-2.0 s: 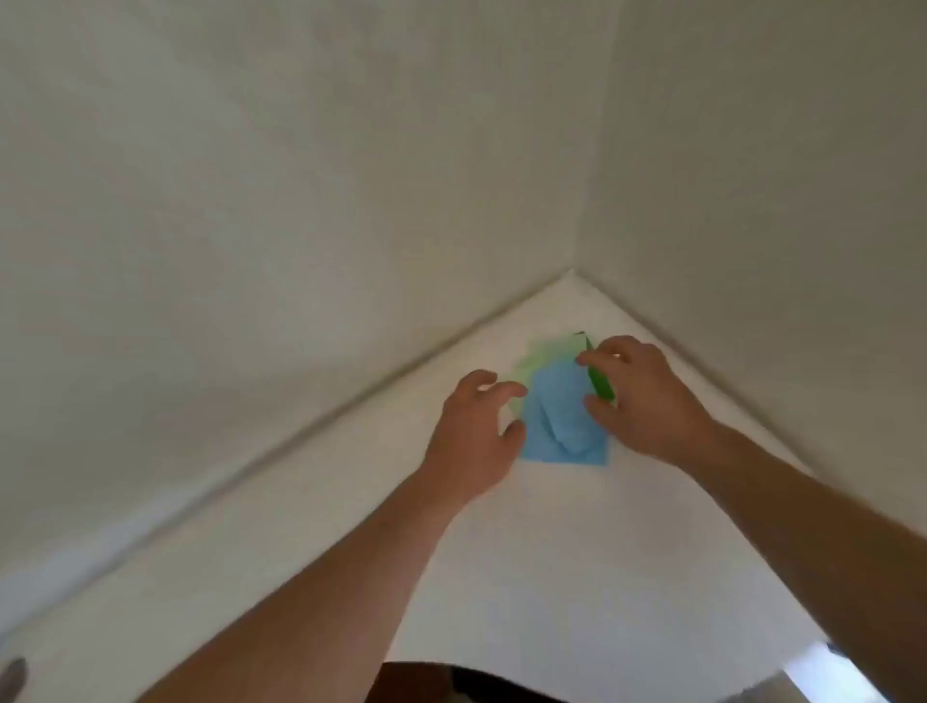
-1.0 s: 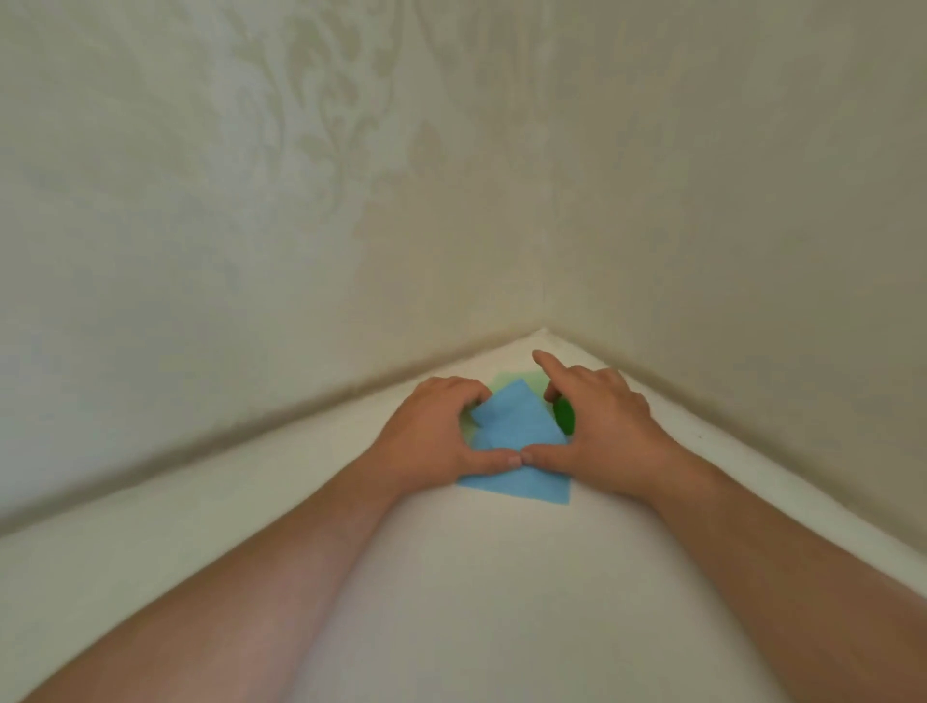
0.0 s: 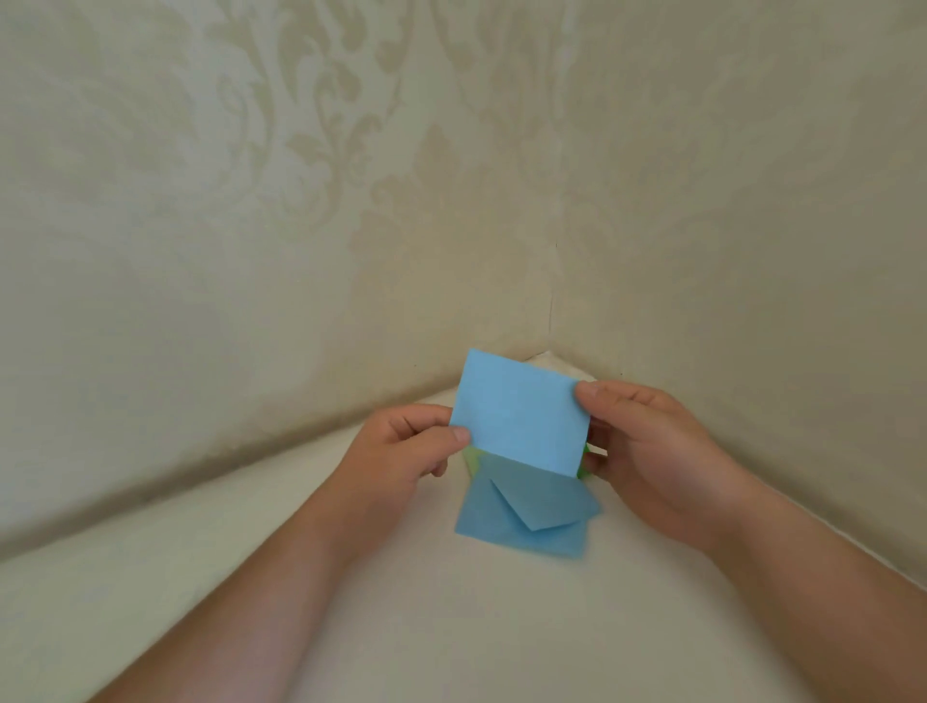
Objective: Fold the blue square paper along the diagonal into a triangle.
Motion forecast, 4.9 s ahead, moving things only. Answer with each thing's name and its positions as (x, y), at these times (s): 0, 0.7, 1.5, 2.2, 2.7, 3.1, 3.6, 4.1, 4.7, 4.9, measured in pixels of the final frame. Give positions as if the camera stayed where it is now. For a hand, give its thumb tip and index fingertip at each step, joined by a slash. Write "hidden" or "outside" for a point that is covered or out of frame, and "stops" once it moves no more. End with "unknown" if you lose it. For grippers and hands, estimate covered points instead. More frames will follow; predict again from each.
light blue paper sheet: (521, 412) (480, 441) (492, 455) (514, 465) (489, 426) (493, 434) (505, 434) (521, 464) (496, 456) (513, 469)
left hand: (467, 434)/(479, 445) (437, 396)/(459, 409) (465, 431)/(471, 386) (488, 470)/(511, 448) (480, 446)/(494, 411) (478, 436)/(495, 422) (487, 431)/(511, 437) (510, 448)/(512, 398) (484, 432)/(497, 390) (495, 438)/(514, 419)
right hand: (575, 395)/(552, 416) (546, 468)/(522, 460) (531, 517)/(521, 490) (544, 450)/(531, 416) (550, 474)/(513, 438) (541, 482)/(542, 462) (555, 431)/(560, 440) (545, 430)/(567, 440) (538, 466)/(547, 465) (539, 449)/(555, 448)

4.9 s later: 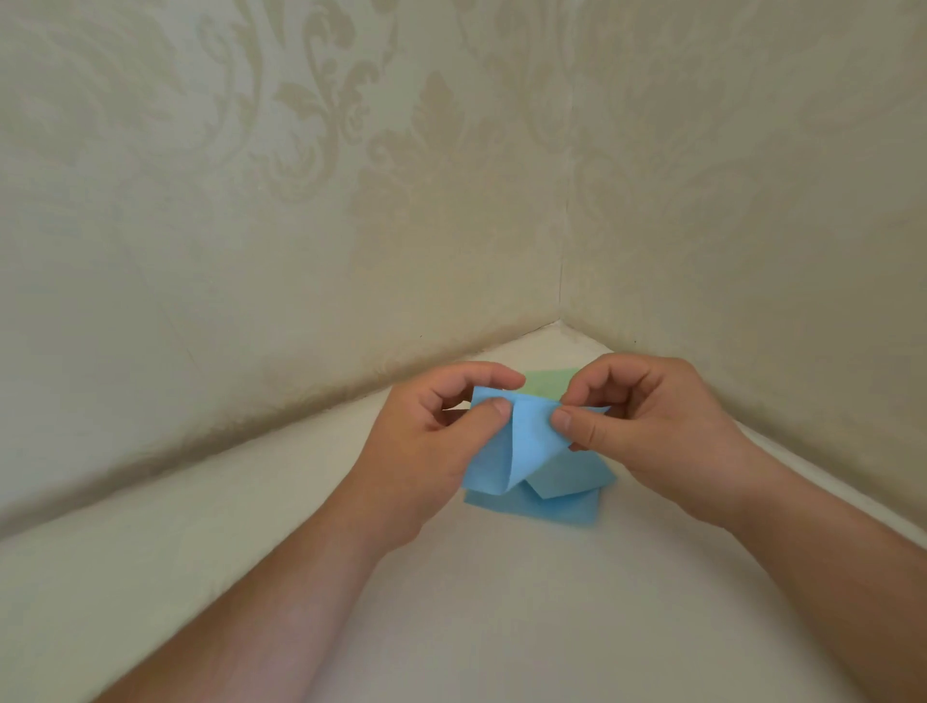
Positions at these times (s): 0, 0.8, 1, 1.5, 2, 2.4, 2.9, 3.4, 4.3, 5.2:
light blue paper sheet: (524, 436) (538, 449) (541, 450) (529, 436) (525, 424) (521, 416) (505, 400) (513, 412) (514, 391) (501, 353)
left hand: (504, 405)/(525, 384) (530, 420)/(529, 405) (533, 418)/(531, 403) (519, 412)/(514, 402) (514, 401)/(504, 396) (501, 392)/(495, 386) (487, 380)/(482, 376) (498, 390)/(491, 380) (529, 429)/(525, 383) (476, 376)/(449, 336)
right hand: (551, 416)/(567, 414) (556, 406)/(574, 409) (553, 405)/(575, 409) (565, 390)/(568, 380) (535, 414)/(523, 409) (531, 412)/(551, 432) (518, 423)/(533, 451) (528, 416)/(552, 435) (526, 419)/(545, 438) (550, 416)/(575, 432)

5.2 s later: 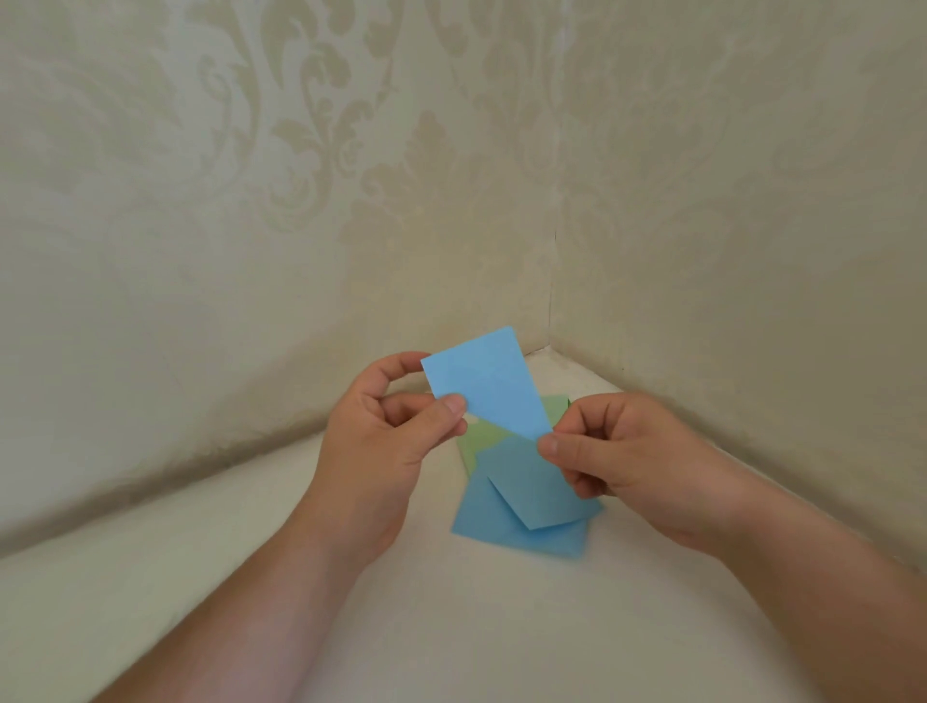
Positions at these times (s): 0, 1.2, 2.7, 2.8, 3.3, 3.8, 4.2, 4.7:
light blue paper sheet: (488, 381) (531, 514) (491, 456) (487, 453) (486, 456) (494, 455) (506, 433) (513, 403)
left hand: (464, 404)/(438, 363) (522, 470)/(533, 460) (476, 412)/(488, 396) (473, 407)/(475, 378) (485, 413)/(452, 352) (477, 407)/(466, 360) (499, 453)/(506, 402) (491, 430)/(512, 416)
right hand: (537, 445)/(561, 462) (524, 463)/(512, 429) (529, 450)/(545, 430) (537, 444)/(543, 442) (531, 485)/(506, 467) (544, 479)/(501, 462) (549, 465)/(520, 448) (529, 435)/(545, 431)

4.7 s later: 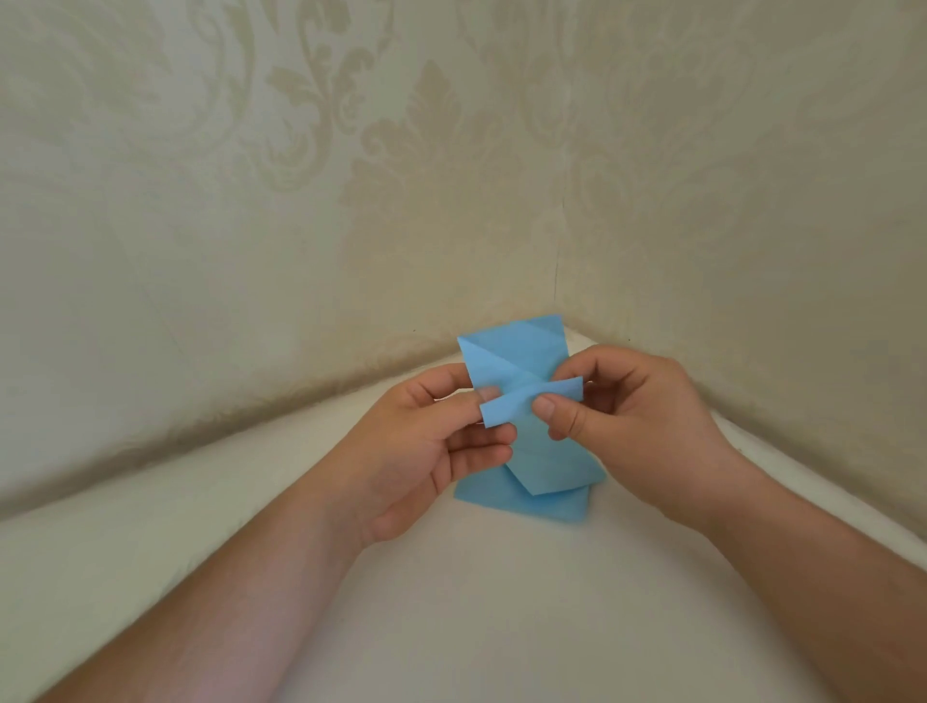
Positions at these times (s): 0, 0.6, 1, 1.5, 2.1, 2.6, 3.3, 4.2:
light blue paper sheet: (519, 368) (525, 370) (527, 376) (516, 361) (532, 403) (537, 436) (557, 406) (518, 464)
left hand: (495, 396)/(517, 382) (508, 418)/(513, 395) (511, 420)/(520, 390) (499, 405)/(488, 367) (509, 415)/(519, 360) (506, 405)/(480, 340) (535, 438)/(528, 389) (522, 424)/(523, 411)
right hand: (534, 400)/(551, 396) (527, 412)/(542, 355) (520, 423)/(516, 371) (532, 398)/(549, 418) (547, 391)/(554, 339) (536, 423)/(519, 406) (549, 382)/(553, 372) (516, 442)/(529, 434)

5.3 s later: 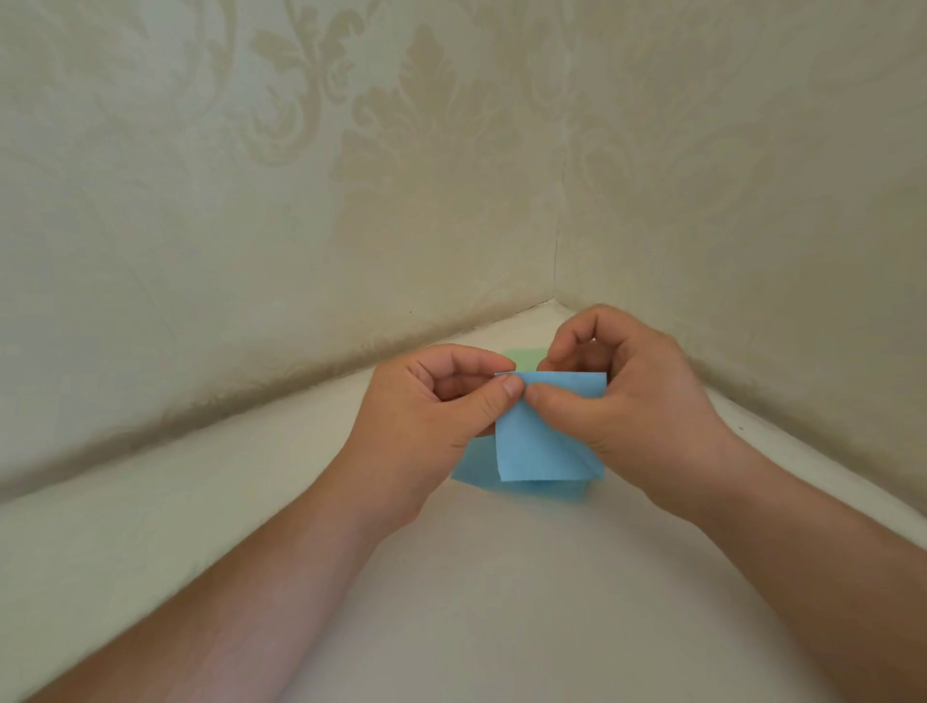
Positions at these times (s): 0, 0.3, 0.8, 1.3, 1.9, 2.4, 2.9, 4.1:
light blue paper sheet: (549, 429) (548, 430) (553, 437) (531, 445) (532, 438) (529, 430) (529, 443) (532, 373)
left hand: (513, 385)/(512, 375) (514, 381)/(516, 375) (507, 389)/(510, 387) (512, 392)/(516, 390) (516, 402)/(527, 408) (512, 404)/(527, 413) (513, 421)/(523, 417) (488, 398)/(515, 378)
right hand: (524, 386)/(552, 363) (525, 386)/(535, 366) (526, 397)/(530, 360) (521, 397)/(524, 401) (528, 386)/(533, 404) (530, 375)/(537, 397) (519, 389)/(522, 404) (528, 407)/(531, 387)

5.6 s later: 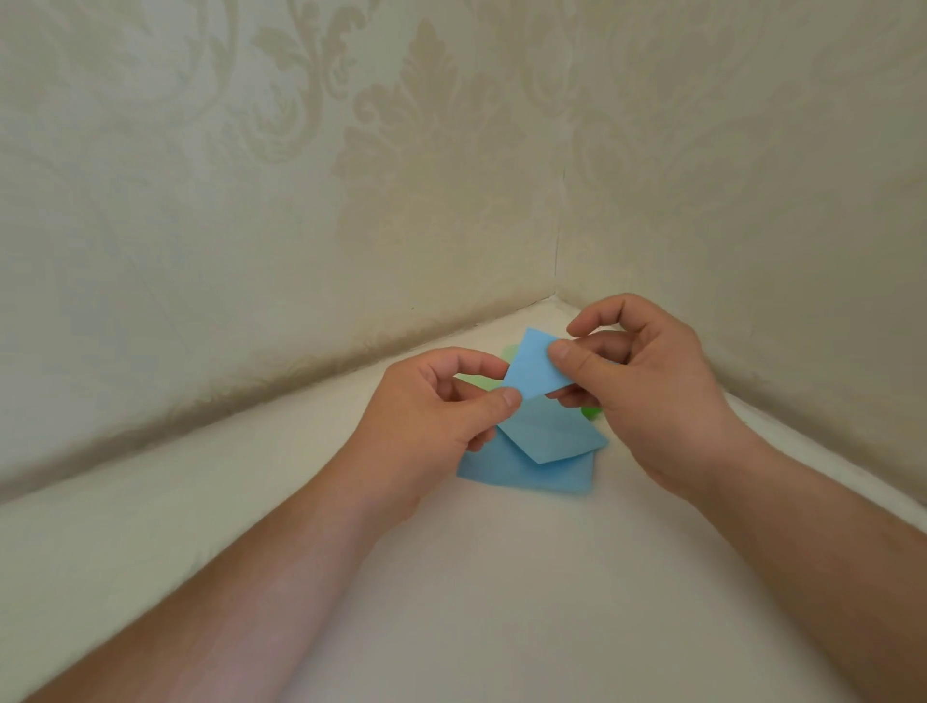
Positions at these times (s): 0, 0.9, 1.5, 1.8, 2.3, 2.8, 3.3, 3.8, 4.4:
light blue paper sheet: (537, 365) (544, 341) (551, 341) (538, 344) (532, 344) (525, 331) (512, 324) (555, 385) (571, 392)
left hand: (517, 394)/(511, 376) (511, 386)/(516, 377) (510, 382)/(499, 414) (502, 385)/(477, 420) (494, 384)/(471, 415) (493, 370)/(484, 403) (454, 340)/(463, 345) (508, 391)/(506, 406) (515, 391)/(514, 400)
right hand: (552, 345)/(574, 337) (517, 389)/(509, 392) (531, 383)/(538, 390) (532, 377)/(548, 388) (539, 373)/(545, 382) (568, 333)/(584, 353) (560, 347)/(562, 333) (528, 394)/(527, 380) (529, 384)/(535, 397)

